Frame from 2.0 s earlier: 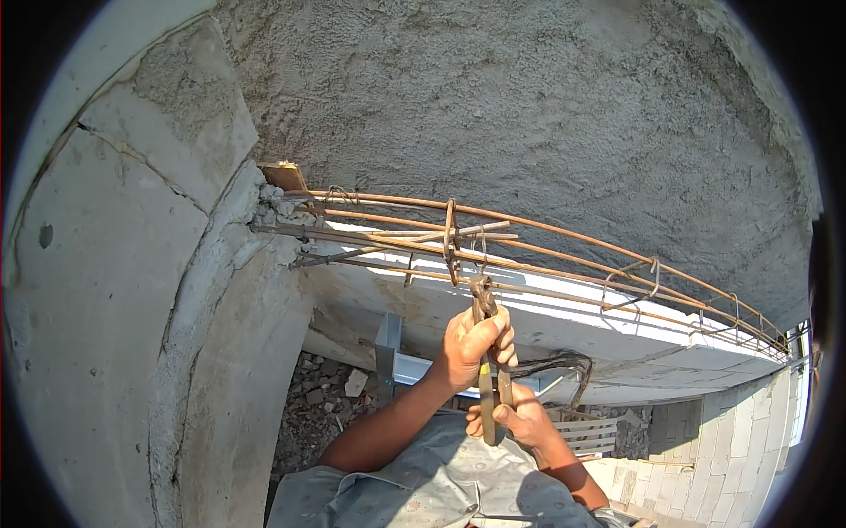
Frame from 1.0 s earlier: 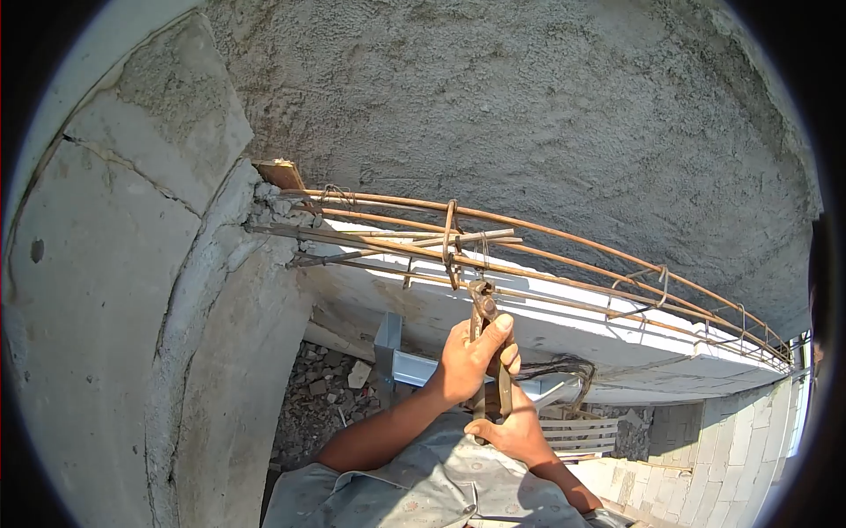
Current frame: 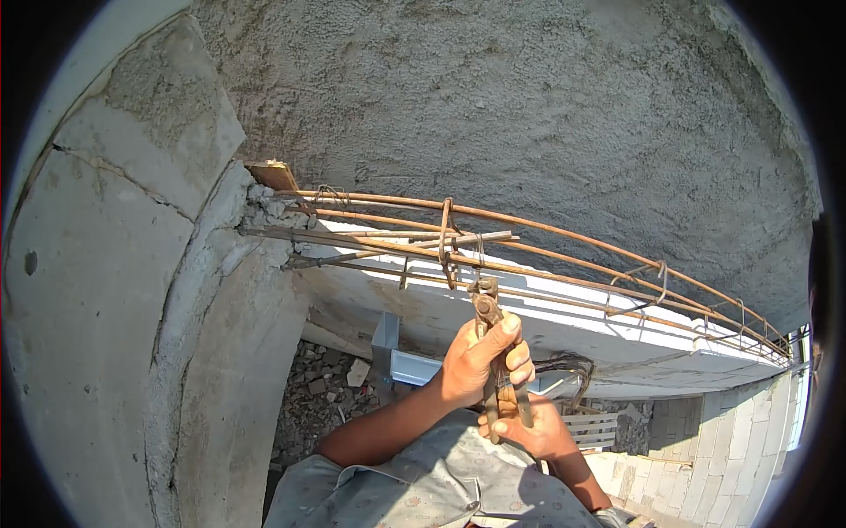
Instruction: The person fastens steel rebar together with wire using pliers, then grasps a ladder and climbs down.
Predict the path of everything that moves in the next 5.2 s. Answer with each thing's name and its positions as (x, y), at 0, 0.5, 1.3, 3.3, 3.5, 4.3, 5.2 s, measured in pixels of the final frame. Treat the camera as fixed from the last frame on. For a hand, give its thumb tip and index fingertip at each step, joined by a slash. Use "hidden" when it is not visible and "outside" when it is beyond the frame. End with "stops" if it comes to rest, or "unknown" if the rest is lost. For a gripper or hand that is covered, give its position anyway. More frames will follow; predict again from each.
steel pincer pliers with yellow-banded handles: (497, 348) (537, 332) (561, 295) (532, 343) (499, 355) (504, 362) (530, 345)
twisted loop of tie wire: (480, 253) (481, 255) (480, 255) (486, 261) (484, 260) (489, 267) (493, 267)
left hand: (510, 314)/(510, 344) (450, 297)/(437, 251) (453, 247)/(421, 241) (455, 246)/(431, 243) (451, 242)/(421, 242) (454, 245)/(431, 245) (455, 245)/(435, 239)
right hand: (495, 435)/(489, 389) (580, 392)/(591, 331) (632, 310)/(616, 263) (559, 406)/(575, 356) (503, 428)/(464, 409) (516, 438)/(487, 412) (525, 413)/(552, 368)

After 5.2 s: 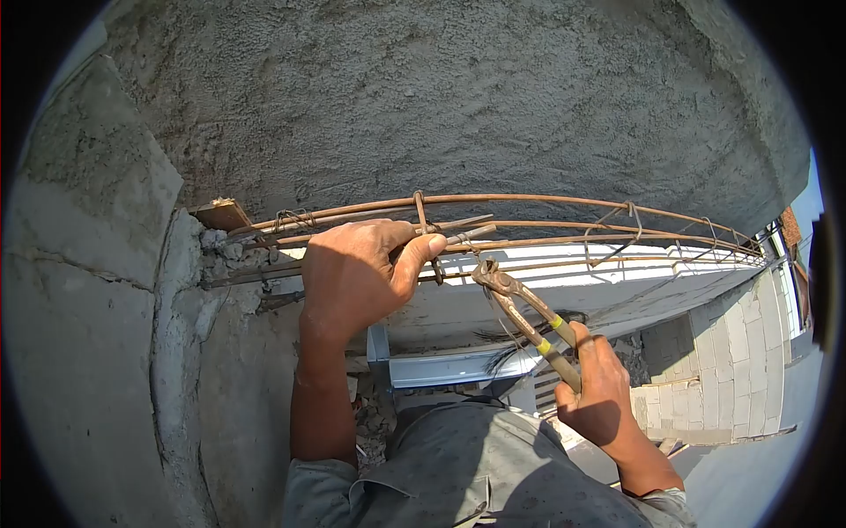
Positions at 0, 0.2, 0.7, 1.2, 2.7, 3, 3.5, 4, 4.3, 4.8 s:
steel pincer pliers with yellow-banded handles: (531, 317) (505, 341) (508, 338) (519, 330) (504, 336) (514, 327) (522, 327) (510, 330) (497, 337) (538, 307)
right hand: (547, 382)/(560, 332) (546, 399)/(490, 400) (533, 446)/(507, 426) (526, 402)/(518, 372) (535, 413)/(488, 400) (519, 406)/(514, 389) (535, 420)/(533, 355) (517, 401)/(494, 382) (506, 408)/(477, 396) (579, 363)/(582, 310)

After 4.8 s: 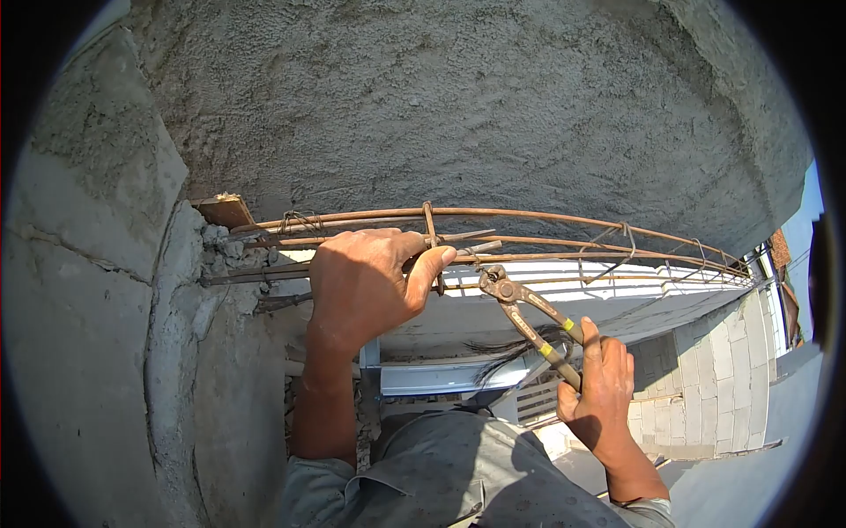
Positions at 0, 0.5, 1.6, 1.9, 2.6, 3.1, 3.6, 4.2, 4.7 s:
steel pincer pliers with yellow-banded handles: (535, 321) (497, 348) (500, 347) (501, 342) (511, 357) (508, 362) (520, 299) (524, 311) (500, 354)
left hand: (447, 253)/(421, 250) (446, 253)/(421, 251) (448, 254)/(421, 251) (449, 252)/(424, 248) (513, 356)/(527, 327) (531, 359)/(534, 358) (530, 308)/(537, 291) (532, 319)/(541, 300) (531, 361)/(528, 341)
right hand: (572, 375)/(578, 324) (508, 410)/(471, 397) (522, 427)/(481, 415) (500, 422)/(487, 390) (554, 406)/(513, 421) (643, 306)/(660, 278) (642, 304)/(657, 291) (645, 307)/(655, 286) (559, 383)/(549, 340)

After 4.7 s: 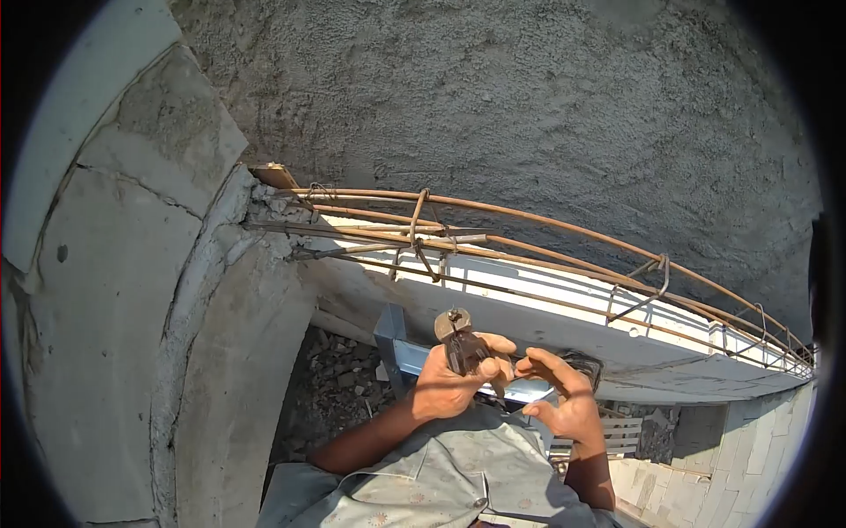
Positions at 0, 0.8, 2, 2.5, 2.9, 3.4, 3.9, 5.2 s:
steel pincer pliers with yellow-banded handles: (465, 351) (421, 370) (388, 314) (382, 323) stops
short bent piece of tie wire: hidden hidden hidden hidden hidden (377, 349) (547, 309) hidden
left hand: (495, 369)/(506, 350) (402, 368)/(402, 346) (358, 317)/(362, 307) (368, 328)/(372, 321) (348, 348)/(363, 350) (382, 346)/(388, 337) (347, 267)/(340, 245) (417, 175)/(393, 197)
right hand: (525, 407)/(536, 359) (437, 388)/(432, 372) (403, 326)/(401, 318) (402, 335)/(391, 320) (405, 335)/(392, 315) (398, 361)/(391, 346) (541, 334)/(542, 313) (547, 310)/(550, 305)

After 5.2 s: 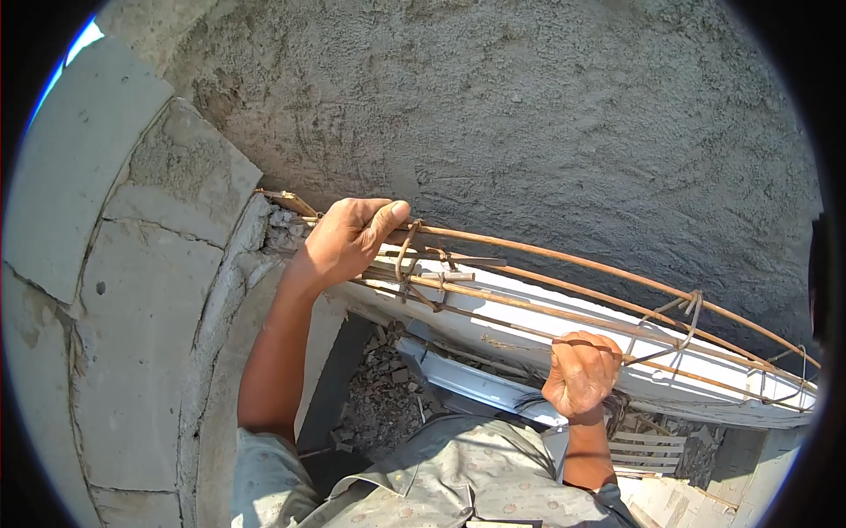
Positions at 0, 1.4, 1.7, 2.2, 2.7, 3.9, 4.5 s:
short bent piece of tie wire: hidden hidden (568, 365) (527, 183) (495, 218) (469, 218) (455, 226)
left hand: (405, 207)/(388, 228) (415, 206)/(394, 237) (397, 201)/(401, 215) (375, 198)/(395, 203) (396, 236)/(399, 215) (451, 198)/(452, 206) (474, 196)/(470, 216)
right hand: (553, 349)/(555, 345) (557, 356)/(555, 350) (614, 371)/(612, 356) (582, 194)/(573, 176) (502, 220)/(505, 216) (480, 219)/(481, 201) (469, 241)/(443, 237)

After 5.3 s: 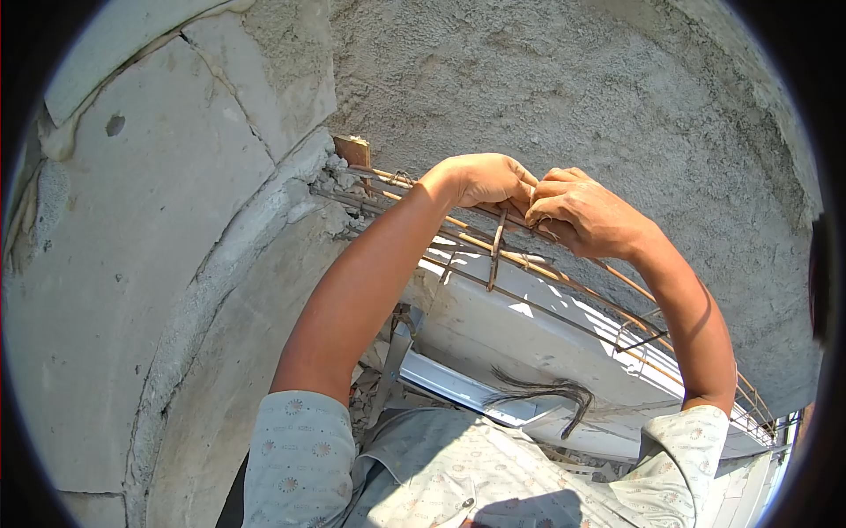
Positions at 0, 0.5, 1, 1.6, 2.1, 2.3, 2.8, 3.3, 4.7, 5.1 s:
steel pincer pliers with yellow-banded handles: (400, 319) (400, 319) (400, 319) (401, 322) (398, 325) (477, 355) (487, 387) (634, 216) (607, 216) (598, 161)
short bent piece of tie wire: (531, 218) (540, 229) (534, 237) (552, 233) (556, 232) (558, 233) (559, 235) (556, 235) (548, 234) (545, 230)
left hand: (541, 201)/(545, 209) (533, 224)/(537, 230) (532, 221)/(538, 229) (536, 224)/(538, 231) (541, 223)/(540, 233) (541, 224)/(542, 231) (539, 230)/(544, 231) (540, 230)/(542, 233) (579, 194)/(571, 164) (630, 217)/(612, 206)
right hand: (546, 231)/(538, 225) (551, 231)/(545, 224) (540, 218)/(552, 226) (408, 323)/(411, 310) (400, 332)/(406, 311) (461, 363)/(477, 335) (461, 407)/(463, 385) (666, 227)/(621, 186) (642, 250)/(649, 230) (625, 167)/(603, 136)

